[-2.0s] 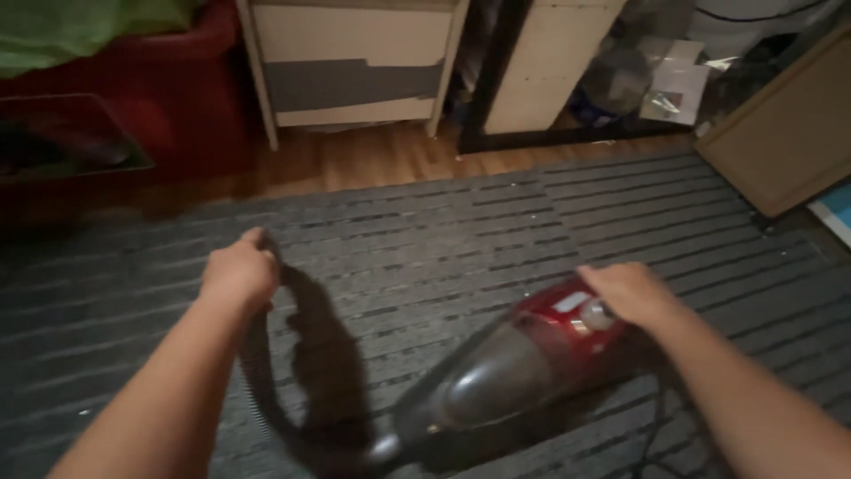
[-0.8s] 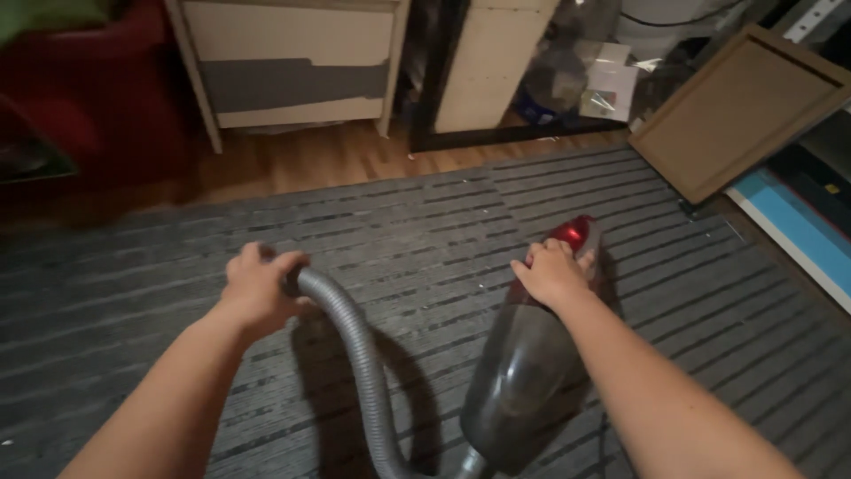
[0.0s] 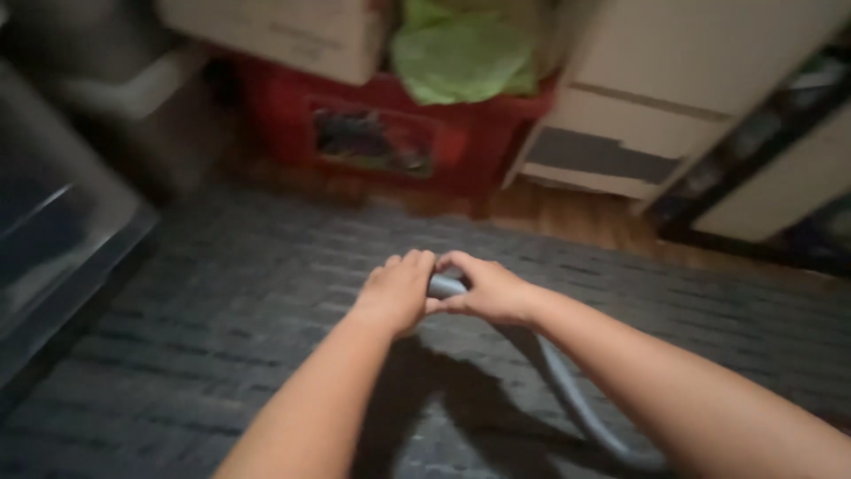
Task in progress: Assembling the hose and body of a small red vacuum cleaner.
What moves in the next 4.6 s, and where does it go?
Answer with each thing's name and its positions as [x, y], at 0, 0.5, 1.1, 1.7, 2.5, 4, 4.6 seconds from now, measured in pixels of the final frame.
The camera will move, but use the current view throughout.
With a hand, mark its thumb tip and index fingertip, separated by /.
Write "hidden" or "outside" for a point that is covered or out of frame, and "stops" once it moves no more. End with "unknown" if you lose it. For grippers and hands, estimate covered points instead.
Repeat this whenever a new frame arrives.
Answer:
red and gray vacuum cleaner body: [714, 461] [653, 437] hidden hidden hidden [749, 461] [695, 433]
gray ribbed vacuum hose: [548, 357] [510, 324] [489, 360] [460, 379] [467, 333] [595, 263] [493, 231]
left hand: [431, 303]/[427, 267] [407, 309]/[407, 280] [308, 359]/[319, 323] [304, 389]/[306, 330] [333, 332]/[328, 284] [494, 300]/[481, 280] [409, 279]/[399, 255]
right hand: [439, 311]/[438, 271] [391, 349]/[393, 337] [370, 344]/[385, 332] [351, 365]/[365, 343] [348, 355]/[351, 349] outside outside/[808, 415]

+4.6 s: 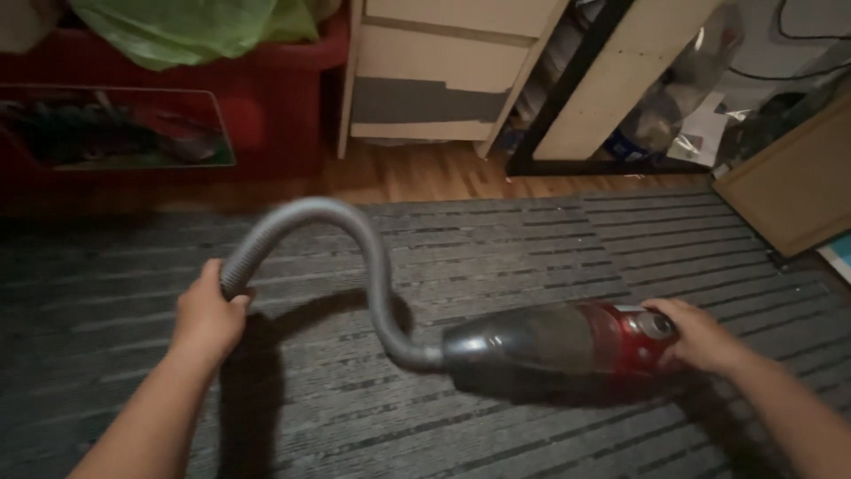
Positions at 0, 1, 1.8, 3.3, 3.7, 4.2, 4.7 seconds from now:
red and gray vacuum cleaner body: [565, 351] [464, 325] [429, 322] [407, 337] [387, 329] [402, 332] [412, 338]
gray ribbed vacuum hose: [339, 213] [241, 197] [220, 209] [208, 222] [291, 191] [185, 208] [317, 222]
left hand: [251, 293]/[232, 268] [158, 344]/[135, 315] [143, 347]/[112, 331] [128, 353]/[99, 314] [263, 331]/[241, 293] [130, 339]/[90, 315] [291, 375]/[273, 344]
right hand: [658, 362]/[641, 305] [564, 314]/[547, 278] [445, 343]/[447, 262] [348, 369]/[352, 286] [325, 342]/[346, 274] [324, 339]/[348, 269] [337, 344]/[344, 277]

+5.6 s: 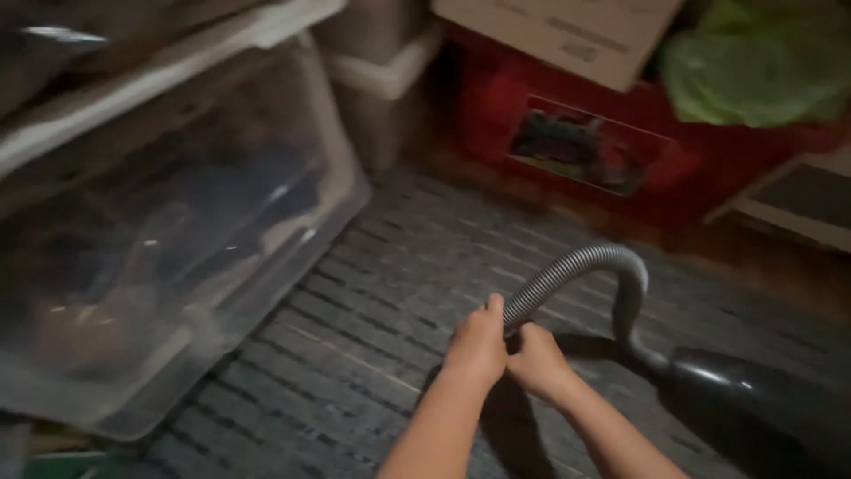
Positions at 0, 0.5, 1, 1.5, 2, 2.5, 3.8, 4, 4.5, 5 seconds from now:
red and gray vacuum cleaner body: [771, 419] [771, 419] [771, 419] [771, 419] [771, 419] outside outside outside outside outside
gray ribbed vacuum hose: [605, 255] [496, 306] [502, 302] [616, 278] [646, 276] [644, 267] outside outside outside outside
left hand: [493, 334]/[491, 312] [384, 326]/[377, 297] [382, 337]/[376, 311] [502, 354]/[502, 328] [548, 358]/[545, 324] [557, 345]/[554, 310] outside/[844, 397] [826, 400]/[810, 376] [793, 405]/[796, 385] [821, 404]/[810, 383]
right hand: [494, 357]/[504, 328] [378, 338]/[388, 324] [374, 346]/[378, 334] [500, 361]/[504, 346] [558, 372]/[566, 356] [652, 442]/[672, 373] outside outside outside outside

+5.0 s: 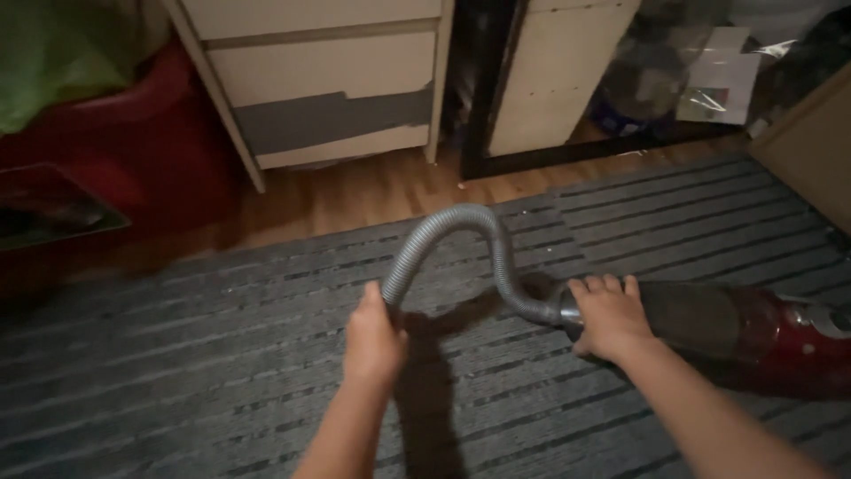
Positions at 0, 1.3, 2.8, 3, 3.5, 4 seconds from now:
red and gray vacuum cleaner body: [725, 335] [486, 333] [364, 402] [303, 422] [229, 412] [229, 412]
gray ribbed vacuum hose: [465, 216] [213, 291] outside outside outside outside
left hand: [393, 314]/[379, 299] [225, 457]/[192, 442] outside outside outside outside
right hand: [578, 353]/[572, 281] [339, 410]/[324, 340] outside/[166, 451] outside outside outside

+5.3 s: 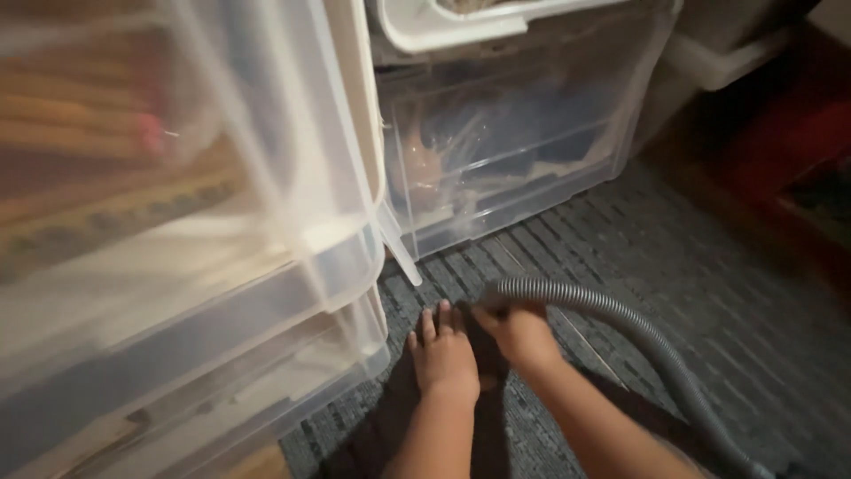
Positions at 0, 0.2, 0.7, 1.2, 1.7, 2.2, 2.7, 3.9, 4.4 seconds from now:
gray ribbed vacuum hose: [625, 319] [660, 355] [661, 366] [554, 407] [639, 356] [638, 393] [559, 447] outside outside
left hand: [467, 356]/[455, 306] [464, 381]/[453, 326] [390, 449]/[394, 412] [321, 427]/[331, 408] [455, 452]/[455, 404] [475, 401]/[485, 362] [375, 444]/[389, 394] outside outside
right hand: [479, 313]/[488, 311] [488, 361]/[497, 350] [487, 399]/[492, 390] [394, 412]/[399, 407] [480, 394]/[485, 390] [483, 400]/[478, 389] outside/[455, 446] outside outside

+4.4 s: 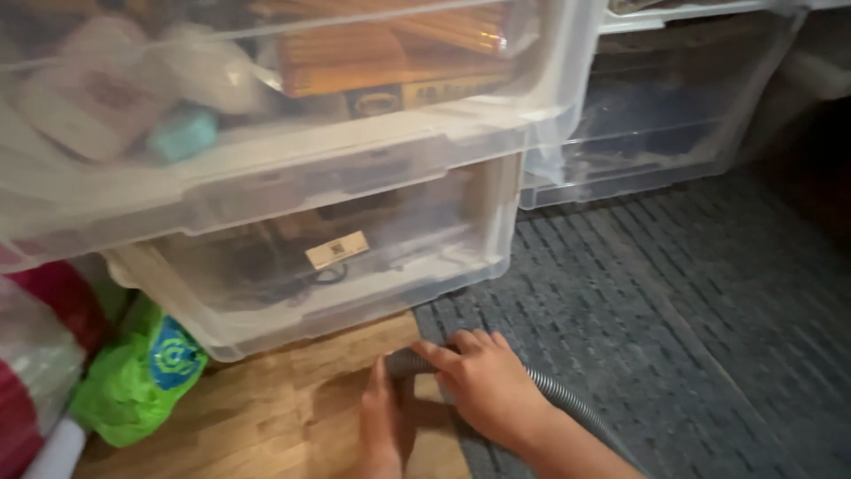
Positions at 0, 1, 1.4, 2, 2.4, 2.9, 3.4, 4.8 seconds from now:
gray ribbed vacuum hose: [545, 389] [579, 380] [592, 410] [577, 369] [567, 376] [466, 369] [483, 413] [439, 421]
left hand: [405, 373]/[388, 353] [443, 355]/[436, 340] [448, 396]/[442, 377] [432, 336]/[426, 315] [417, 344]/[408, 323] [421, 368]/[409, 352] [427, 427]/[423, 419] [369, 396]/[371, 369]
right hand: [442, 377]/[417, 344] [484, 365]/[459, 336] [491, 406]/[465, 374] [481, 348]/[461, 312] [487, 359]/[460, 330] [517, 408]/[486, 362] [534, 466]/[492, 408] outside/[426, 421]

